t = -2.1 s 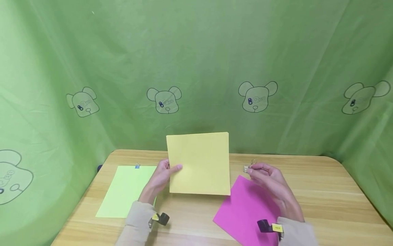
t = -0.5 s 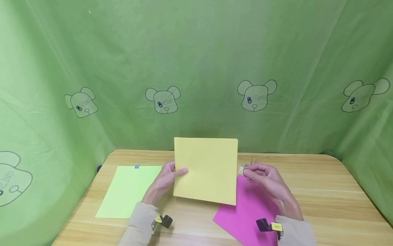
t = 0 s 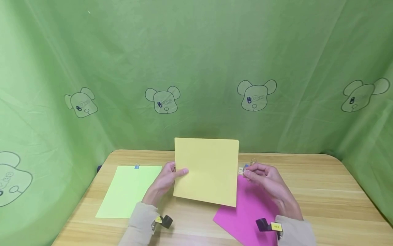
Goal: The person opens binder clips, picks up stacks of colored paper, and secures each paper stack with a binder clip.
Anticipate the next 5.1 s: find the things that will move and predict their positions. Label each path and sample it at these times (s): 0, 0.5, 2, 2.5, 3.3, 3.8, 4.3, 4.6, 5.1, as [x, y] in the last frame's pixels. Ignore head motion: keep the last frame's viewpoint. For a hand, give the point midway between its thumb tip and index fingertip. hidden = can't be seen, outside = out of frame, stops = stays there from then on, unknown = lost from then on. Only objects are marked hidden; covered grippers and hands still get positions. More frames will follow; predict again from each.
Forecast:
yellow paper stack: [206, 171] [207, 172] [208, 173] [209, 170] [212, 187] [205, 201] [199, 197] [192, 190] [190, 189]
small pale yellow binder clip: [241, 171] [240, 172] [238, 172] [238, 169] [234, 171] [219, 174] [212, 167] [201, 162] [195, 162]
left hand: [199, 167] [199, 168] [200, 168] [200, 170] [196, 173] [202, 179] [198, 172] [189, 169] [185, 168]
right hand: [253, 171] [252, 172] [250, 172] [249, 169] [245, 169] [230, 171] [233, 167] [251, 161] [261, 160]

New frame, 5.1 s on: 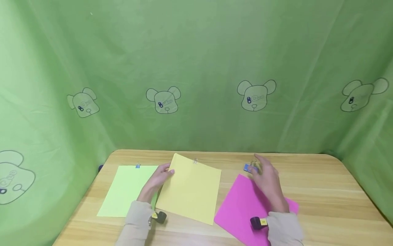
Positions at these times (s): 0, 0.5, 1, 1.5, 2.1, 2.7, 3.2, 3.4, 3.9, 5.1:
magenta paper stack: [253, 210] [253, 210] [253, 210] [253, 210] [253, 210] [253, 210] [253, 210] [260, 216] [260, 216] [265, 218]
large blue binder clip: [251, 168] [251, 168] [249, 170] [251, 172] [271, 172] [286, 178] [298, 179] [300, 179] [304, 180] [307, 180]
left hand: [185, 167] [182, 168] [178, 167] [180, 164] [188, 170] [227, 179] [257, 185] [262, 188] [261, 189] [258, 189]
right hand: [261, 160] [263, 161] [261, 162] [263, 162] [275, 163] [289, 167] [302, 171] [304, 172] [307, 173] [313, 171]

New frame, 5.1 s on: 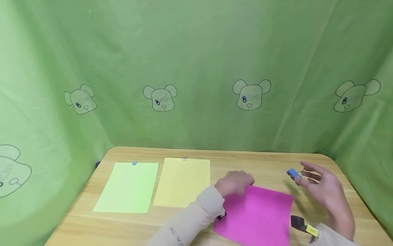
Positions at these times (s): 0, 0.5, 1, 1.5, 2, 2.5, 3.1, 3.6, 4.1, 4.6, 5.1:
magenta paper stack: [257, 215] [256, 201] [238, 174] [209, 156] [197, 157] [191, 164] [194, 156] stops
large blue binder clip: [294, 175] [312, 167] [317, 165] [299, 168] [291, 169] [291, 170] stops
left hand: [252, 187] [246, 183] [226, 165] [202, 158] [193, 160] stops
right hand: [306, 170] [327, 165] [329, 166] [310, 168] [303, 168] stops

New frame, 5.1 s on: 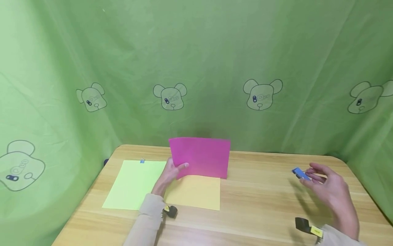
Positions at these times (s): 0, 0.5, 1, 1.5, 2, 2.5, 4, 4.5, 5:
magenta paper stack: [201, 157] [201, 156] [201, 155] [197, 151] [197, 153] [200, 153] [203, 158] [206, 160] [208, 161]
large blue binder clip: [301, 174] [301, 174] [301, 173] [300, 172] [296, 167] [290, 165] [277, 163] [270, 161] [263, 161]
left hand: [198, 160] [198, 160] [198, 160] [195, 159] [195, 159] [197, 160] [200, 162] [202, 163] [205, 165]
right hand: [312, 171] [311, 171] [308, 171] [308, 169] [308, 165] [303, 162] [293, 160] [285, 159] [280, 160]

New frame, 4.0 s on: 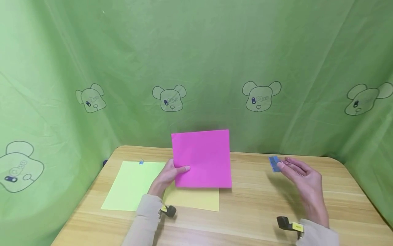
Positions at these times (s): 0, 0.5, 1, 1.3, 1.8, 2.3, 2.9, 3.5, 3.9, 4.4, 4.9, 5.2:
magenta paper stack: [202, 159] [205, 161] [208, 162] [208, 162] [209, 162] [210, 162] [212, 164] stops
large blue binder clip: [275, 164] [268, 162] [262, 162] [260, 161] [255, 160] [251, 158] [246, 159] [243, 160] [241, 160] stops
left hand: [199, 163] [201, 164] [204, 166] [204, 166] [206, 166] [207, 166] [208, 167] stops
right hand: [291, 161] [284, 161] [279, 161] [278, 159] [273, 157] [269, 157] [264, 157] [261, 157] [258, 157] stops

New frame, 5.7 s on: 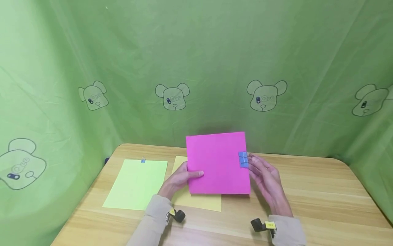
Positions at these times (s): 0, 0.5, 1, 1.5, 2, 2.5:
magenta paper stack: [218, 164] [228, 177] [239, 193] [255, 204] [261, 200] [261, 201]
large blue binder clip: [244, 160] [250, 162] [252, 169] [264, 178] [263, 172] [261, 173]
left hand: [214, 168] [213, 166] [223, 176] [238, 189] [245, 188] [244, 188]
right hand: [260, 157] [266, 156] [267, 158] [276, 167] [274, 164] [278, 163]

